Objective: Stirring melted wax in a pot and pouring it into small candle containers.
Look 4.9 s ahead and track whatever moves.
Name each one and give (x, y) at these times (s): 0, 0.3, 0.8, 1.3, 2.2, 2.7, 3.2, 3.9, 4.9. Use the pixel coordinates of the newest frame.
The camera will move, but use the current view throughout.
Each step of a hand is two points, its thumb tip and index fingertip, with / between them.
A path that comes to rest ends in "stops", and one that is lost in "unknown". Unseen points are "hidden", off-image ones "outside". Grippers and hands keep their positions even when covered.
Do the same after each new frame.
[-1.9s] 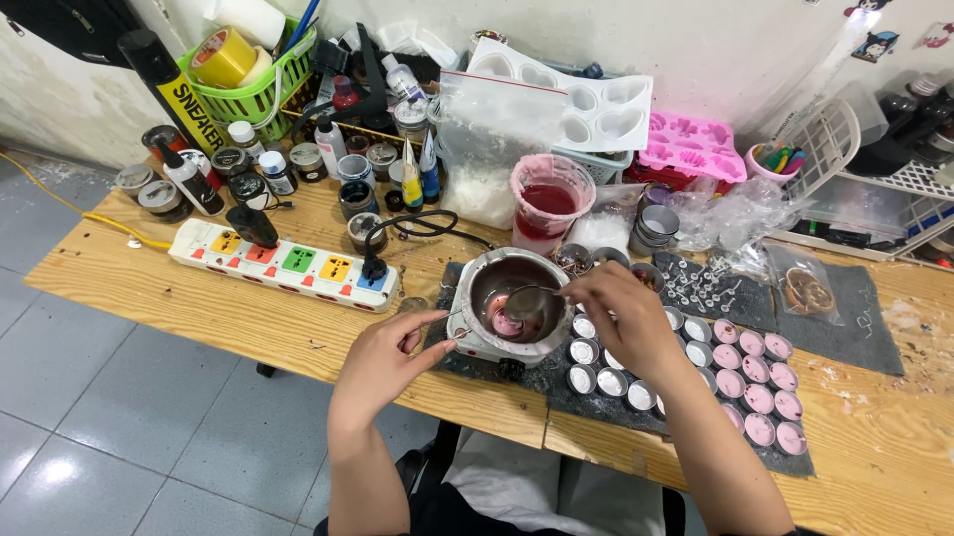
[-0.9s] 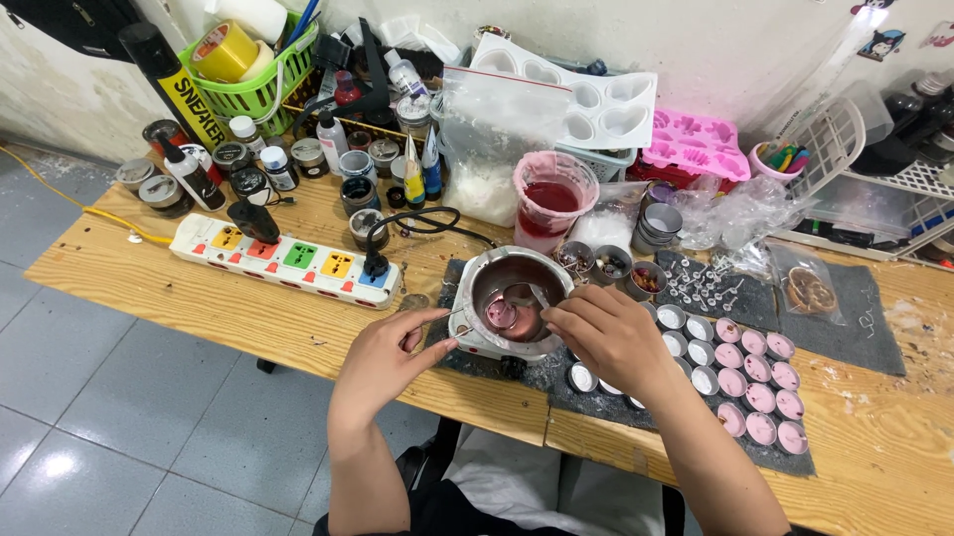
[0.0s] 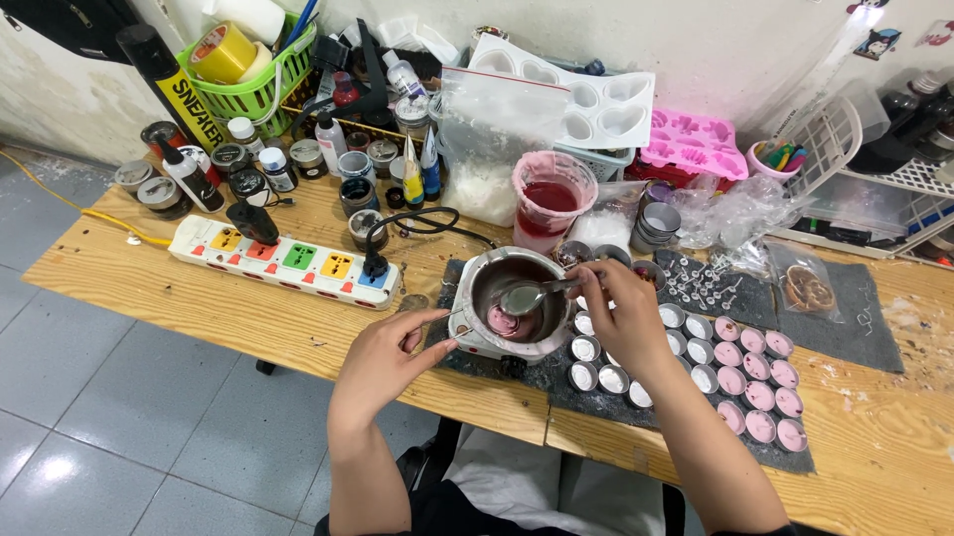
right hand: (581, 274)/(572, 275) (562, 312)/(554, 299) (589, 265)/(582, 278) (560, 315)/(553, 301) (561, 305)/(568, 300) (556, 305)/(563, 301) (551, 328)/(554, 317) (566, 301)/(568, 302) (566, 357)/(569, 338)

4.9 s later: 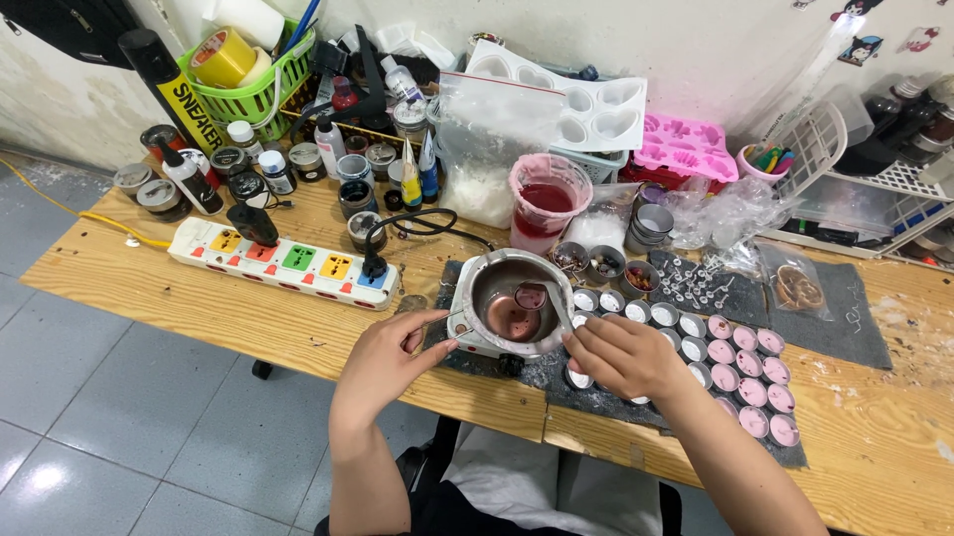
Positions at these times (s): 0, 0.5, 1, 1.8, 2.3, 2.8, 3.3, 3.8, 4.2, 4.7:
metal spoon: (549, 296) (542, 298) (553, 285) (541, 301) (533, 319) (543, 297) (541, 295) (533, 281) stops
metal tweezers: hidden hidden hidden hidden hidden hidden hidden (640, 337) (640, 338) (589, 302)
left hand: (453, 347)/(445, 313) (452, 348)/(446, 314) (452, 348)/(445, 316) (454, 349)/(445, 316) (454, 349)/(445, 316) (454, 350)/(445, 315) (458, 372)/(448, 330) (510, 427)/(519, 378) (575, 378)/(590, 393) (596, 379)/(606, 393)
right hand: (565, 353)/(568, 335) (581, 353)/(580, 335) (611, 299)/(602, 301) (596, 318)/(586, 316) (550, 370)/(552, 351) (562, 341)/(559, 322) (576, 314)/(572, 284) (646, 343)/(664, 340) (646, 358)/(659, 352) (611, 316)/(614, 297)

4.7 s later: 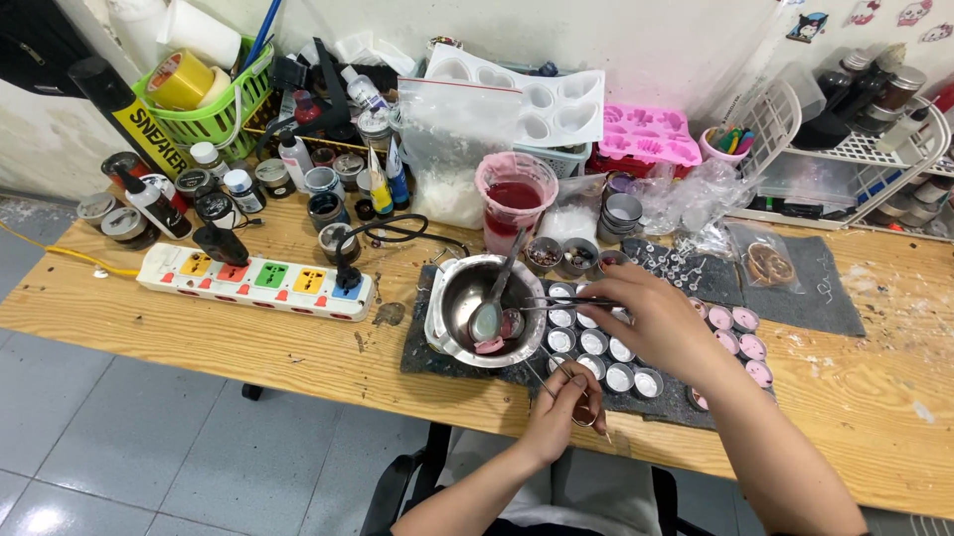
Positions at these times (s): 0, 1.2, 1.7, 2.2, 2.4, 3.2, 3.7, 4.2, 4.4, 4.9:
steel melting pot with wire handle: (489, 310) (480, 304) (478, 306) (482, 299) (486, 295) stops
metal tweezers: (563, 302) hidden hidden (539, 328) (552, 328) (526, 292) (523, 298) (568, 307) (569, 309) (563, 315)
small aluminium tealight tin: (510, 323) hidden (499, 320) (508, 327) (514, 314) (503, 317) (497, 311) (526, 306) stops
left hand: (580, 377)/(591, 390) (578, 370)/(592, 385) (579, 362)/(593, 376) (565, 360)/(584, 374) (547, 365)/(566, 379) (548, 372)/(561, 387) stops
right hand: (586, 314)/(588, 295) (524, 313)/(525, 304) (533, 309)/(526, 302) (575, 357)/(563, 331) (574, 346)/(577, 331) (545, 306)/(547, 292) (546, 307)/(546, 295) (586, 320)/(589, 309) (588, 324)/(591, 314) (581, 331)/(587, 321)

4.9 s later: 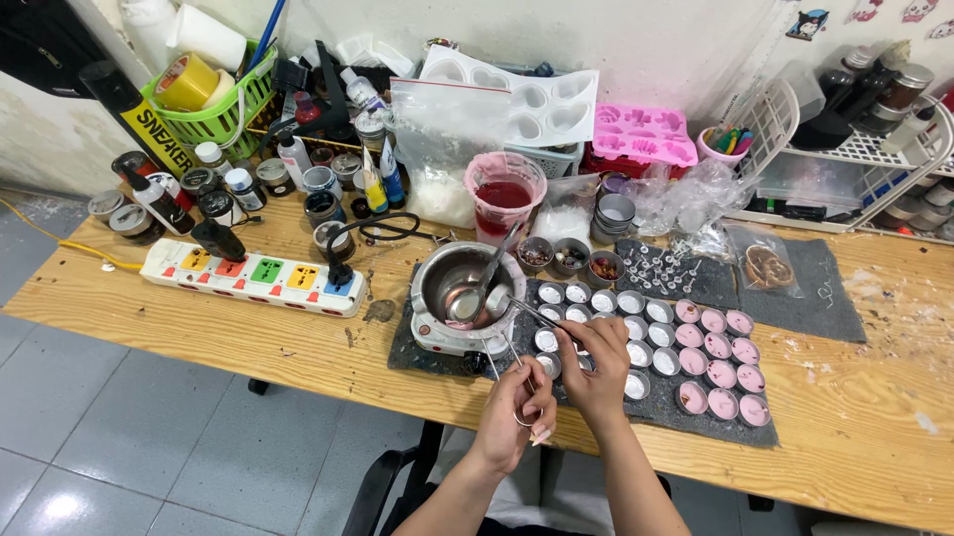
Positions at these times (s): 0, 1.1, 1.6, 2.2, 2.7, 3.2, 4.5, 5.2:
steel melting pot with wire handle: (467, 289) (472, 289) (475, 286) (474, 288) (474, 288) (475, 289) (486, 291) (485, 290)
metal spoon: (484, 277) (484, 277) (484, 277) (484, 277) (484, 277) (484, 277) (518, 282) (513, 292)
metal tweezers: (540, 316) (558, 319) (633, 328) (718, 380) (726, 407) (724, 392) hidden hidden
small aluminium tealight tin: (498, 301) (508, 305) (584, 312) (670, 390) (677, 400) (669, 387) stops
left hand: (522, 367)/(534, 383) (523, 365)/(537, 384) (523, 365)/(539, 384) (524, 365)/(538, 384) (525, 366)/(539, 385) (525, 366)/(539, 386) (510, 378)/(528, 409) (513, 377)/(531, 405)
right hand: (557, 332)/(562, 322) (566, 337)/(570, 328) (647, 352)/(654, 342) (721, 398)/(726, 389) (722, 423)/(727, 415) (718, 407)/(723, 394) (536, 271)/(527, 262) (545, 322)/(535, 302)

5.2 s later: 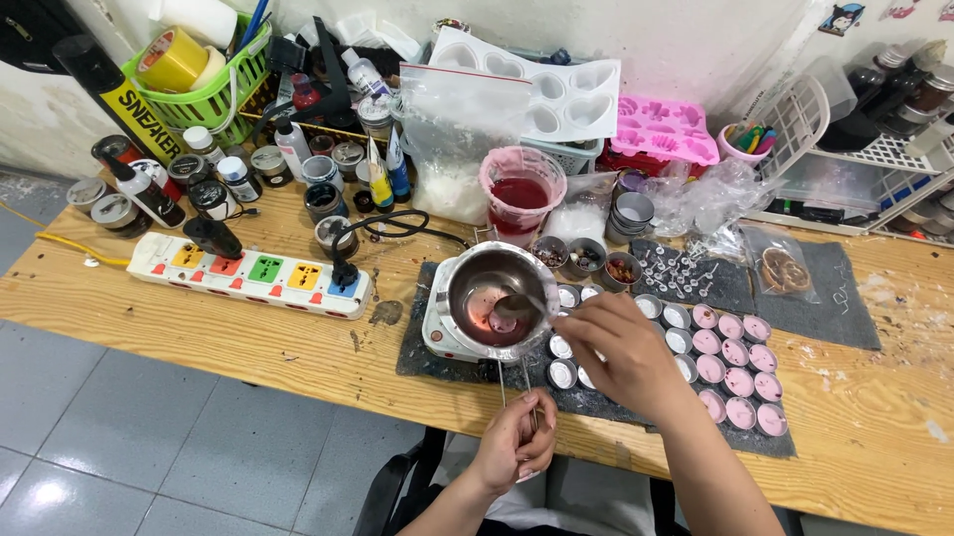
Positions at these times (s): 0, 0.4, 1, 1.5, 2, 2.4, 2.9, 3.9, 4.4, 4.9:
left hand: (526, 392)/(546, 422) (525, 393)/(547, 422) (523, 392)/(545, 423) (528, 392)/(551, 414) (528, 386)/(549, 401) (524, 384)/(544, 403) (525, 384)/(543, 407) (501, 376)/(541, 409) stops
right hand: (566, 340)/(557, 321) (562, 343)/(547, 316) (547, 342)/(533, 322) (538, 331)/(528, 312) (534, 330)/(522, 310) (545, 329)/(530, 315) (535, 321)/(522, 306) (541, 314)/(535, 302) (556, 315)/(545, 299) (546, 328)/(525, 311)

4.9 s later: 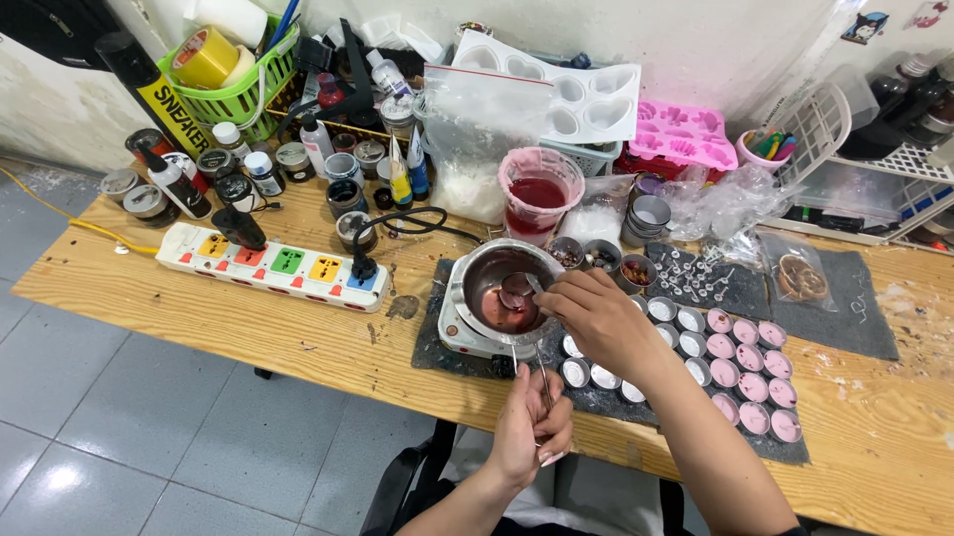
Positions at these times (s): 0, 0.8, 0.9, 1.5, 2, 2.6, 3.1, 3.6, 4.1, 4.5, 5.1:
metal spoon: (528, 284) (532, 295) (527, 296) (537, 281) (546, 312) (537, 269) (529, 288) (521, 283) (520, 296) (527, 300) (519, 292)
right hand: (560, 318)/(540, 301) (559, 309)/(549, 297) (557, 315)/(537, 295) (573, 307)/(566, 292) (571, 294)/(563, 298) (573, 302)/(562, 287) (557, 302)/(549, 289) (542, 318)/(531, 299) (556, 340)/(533, 318) (554, 303)/(549, 295) (543, 299)/(533, 288)

